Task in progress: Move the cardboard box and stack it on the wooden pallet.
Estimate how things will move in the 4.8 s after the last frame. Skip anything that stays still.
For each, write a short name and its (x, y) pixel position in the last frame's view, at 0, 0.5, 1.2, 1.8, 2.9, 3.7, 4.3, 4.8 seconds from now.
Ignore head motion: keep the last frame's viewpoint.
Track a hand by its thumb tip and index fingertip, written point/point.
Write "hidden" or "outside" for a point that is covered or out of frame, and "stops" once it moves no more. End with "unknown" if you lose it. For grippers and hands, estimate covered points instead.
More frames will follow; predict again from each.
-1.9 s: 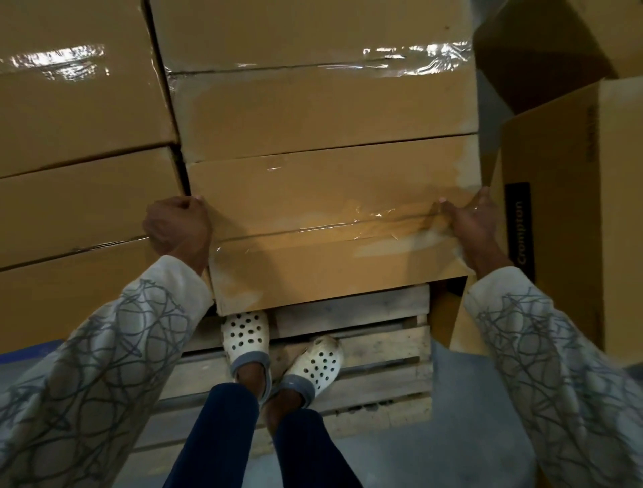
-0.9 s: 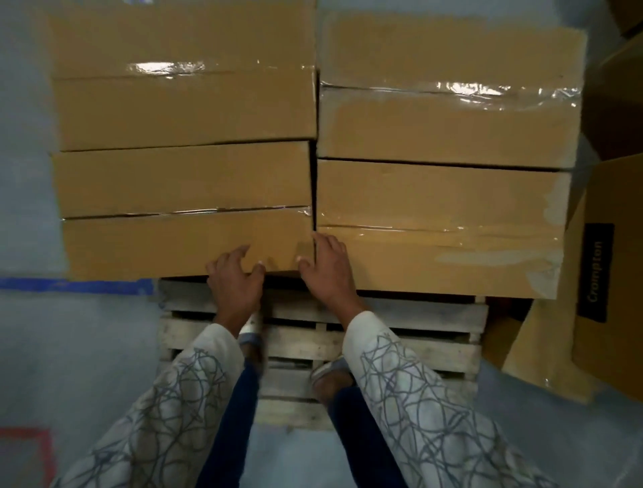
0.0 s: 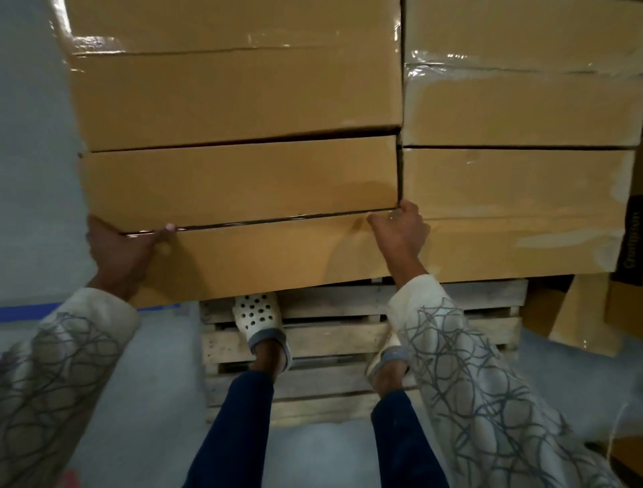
cardboard box with dark taped seam: (246, 221) (267, 231) (266, 226) (264, 228) (252, 224) (253, 223) stops
left hand: (176, 224)/(119, 215) (168, 238)/(117, 221) (169, 230)/(134, 217) (166, 235)/(131, 240) (154, 231)/(122, 226) (181, 252)/(131, 228) (441, 255)/(424, 233) (438, 224)/(401, 216)
right hand: (367, 214)/(399, 204) (359, 239)/(390, 230) (339, 220)/(365, 206) (383, 234)/(410, 213) (378, 219)/(398, 207) (374, 245)/(406, 222) (514, 233)/(528, 216) (594, 200)/(634, 186)

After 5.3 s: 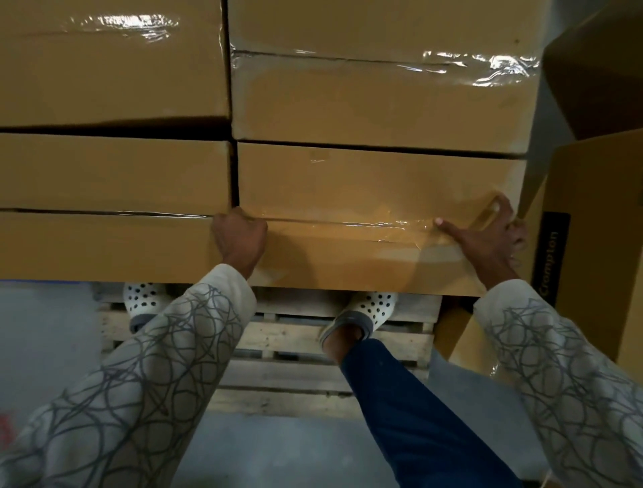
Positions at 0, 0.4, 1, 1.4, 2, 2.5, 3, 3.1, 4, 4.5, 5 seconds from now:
cardboard box with torn pale patches: (380, 221) (379, 222) (365, 222) stops
plain taped cardboard box: (113, 45) (113, 45) (113, 45) (113, 45) (131, 44) (142, 54) (143, 47) stops
left hand: (256, 223)/(256, 229) (250, 225)/(231, 209) (250, 243)/(228, 205) (63, 168)/(48, 153) outside outside outside (35, 187)/(10, 140) (206, 173)/(208, 125) (260, 198)/(259, 147) (309, 274)/(311, 209)
right hand: (434, 220)/(498, 196) (434, 222)/(499, 198) (368, 226)/(404, 200) (178, 129)/(214, 112) (199, 122)/(235, 97) (225, 160)/(237, 130) (194, 189)/(212, 155) (199, 210)/(217, 177) (243, 159)/(243, 127) (355, 159)/(371, 146) (421, 235)/(500, 233)

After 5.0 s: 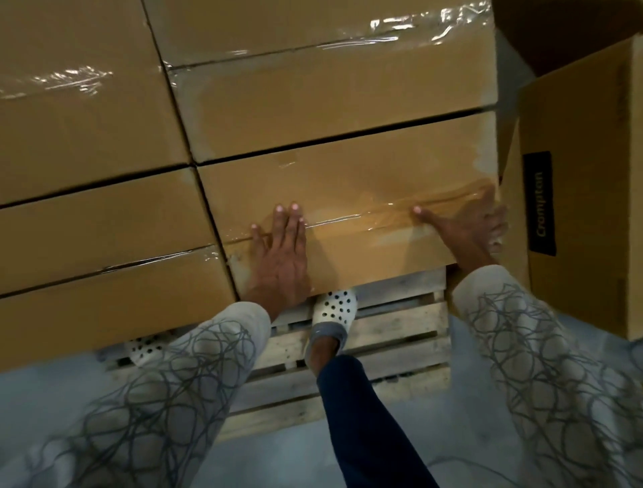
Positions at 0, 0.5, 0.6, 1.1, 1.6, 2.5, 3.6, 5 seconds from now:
cardboard box with dark taped seam: (111, 270) (111, 270) (111, 270) (111, 270) (111, 270) (111, 270) (73, 277) (92, 277)
plain taped cardboard box: (85, 86) (85, 86) (85, 86) (85, 86) (85, 86) (85, 86) (85, 86) (54, 94)
left hand: (312, 281)/(296, 215) (302, 290)/(290, 220) (309, 279)/(297, 214) (311, 198)/(288, 135) (313, 204)/(286, 143) (196, 215)/(176, 169) (211, 196)/(186, 163) outside
right hand: (413, 211)/(488, 189) (413, 224)/(476, 189) (413, 207)/(470, 184) (421, 122)/(494, 93) (416, 123)/(487, 101) (216, 192)/(204, 161) (226, 191)/(224, 155) (151, 166)/(184, 148)

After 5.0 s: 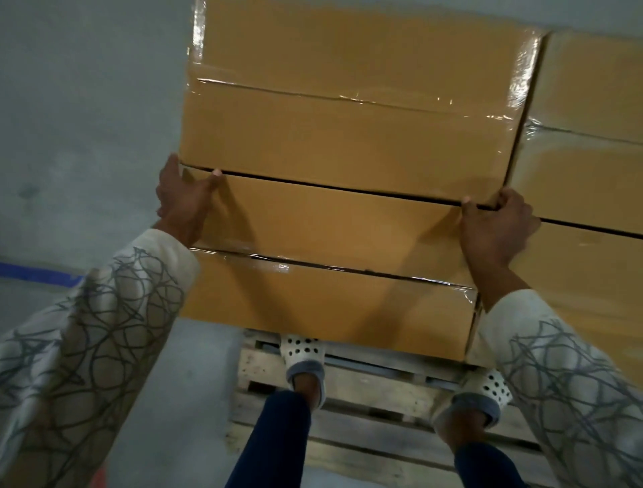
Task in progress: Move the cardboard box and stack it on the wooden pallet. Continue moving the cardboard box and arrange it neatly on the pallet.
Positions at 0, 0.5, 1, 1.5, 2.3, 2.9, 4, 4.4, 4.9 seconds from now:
plain taped cardboard box: (357, 101) (347, 103) stops
left hand: (221, 170)/(188, 158) (219, 176)/(186, 158) (220, 182)/(189, 163) (328, 259)/(302, 221) outside unknown
right hand: (468, 199)/(500, 193) (466, 210)/(499, 199) (473, 213)/(495, 205) (483, 285)/(510, 274) outside unknown

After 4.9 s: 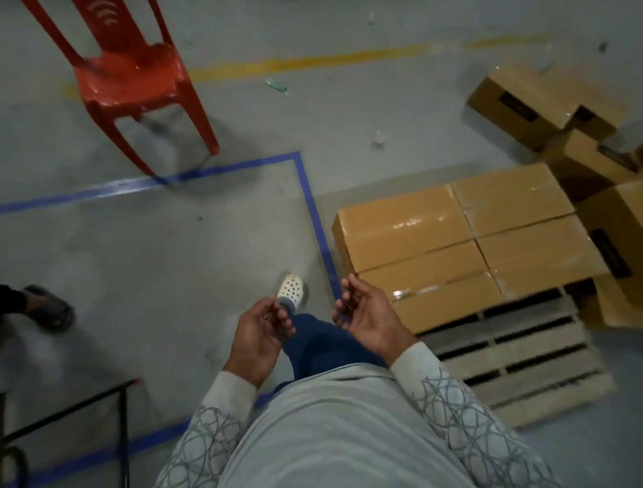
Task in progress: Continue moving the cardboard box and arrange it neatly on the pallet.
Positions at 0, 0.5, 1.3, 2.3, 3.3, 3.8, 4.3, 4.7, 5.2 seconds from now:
taped cardboard box with scuffed corners: (519, 106) (519, 106) (519, 106) (519, 106) (519, 106) (534, 85) outside outside outside
left hand: (276, 300)/(281, 307) (239, 117)/(249, 118) outside outside (549, 53)/(545, 57) (551, 58)/(541, 69) outside outside outside
right hand: (346, 279)/(341, 286) (287, 113)/(282, 117) outside outside (545, 67)/(543, 73) (553, 78)/(530, 85) outside outside outside

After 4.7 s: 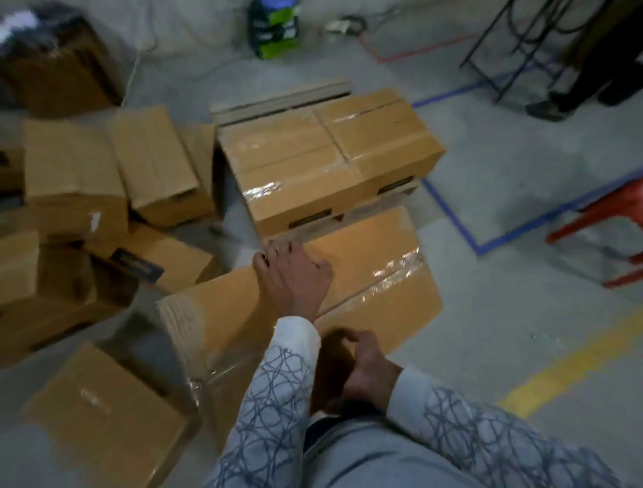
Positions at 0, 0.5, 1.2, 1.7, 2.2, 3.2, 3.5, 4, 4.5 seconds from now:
taped cardboard box with scuffed corners: (316, 312) (446, 243) (524, 131) (573, 52) (531, 0) outside outside outside (262, 13)
left hand: (319, 262)/(297, 250) (477, 201)/(459, 190) (549, 96)/(535, 89) (586, 10)/(569, 6) outside outside outside outside outside/(269, 12)
right hand: (331, 334)/(318, 354) (469, 256)/(452, 278) (548, 139)/(536, 154) (593, 61)/(583, 74) (552, 5)/(544, 17) outside outside outside outside/(259, 11)

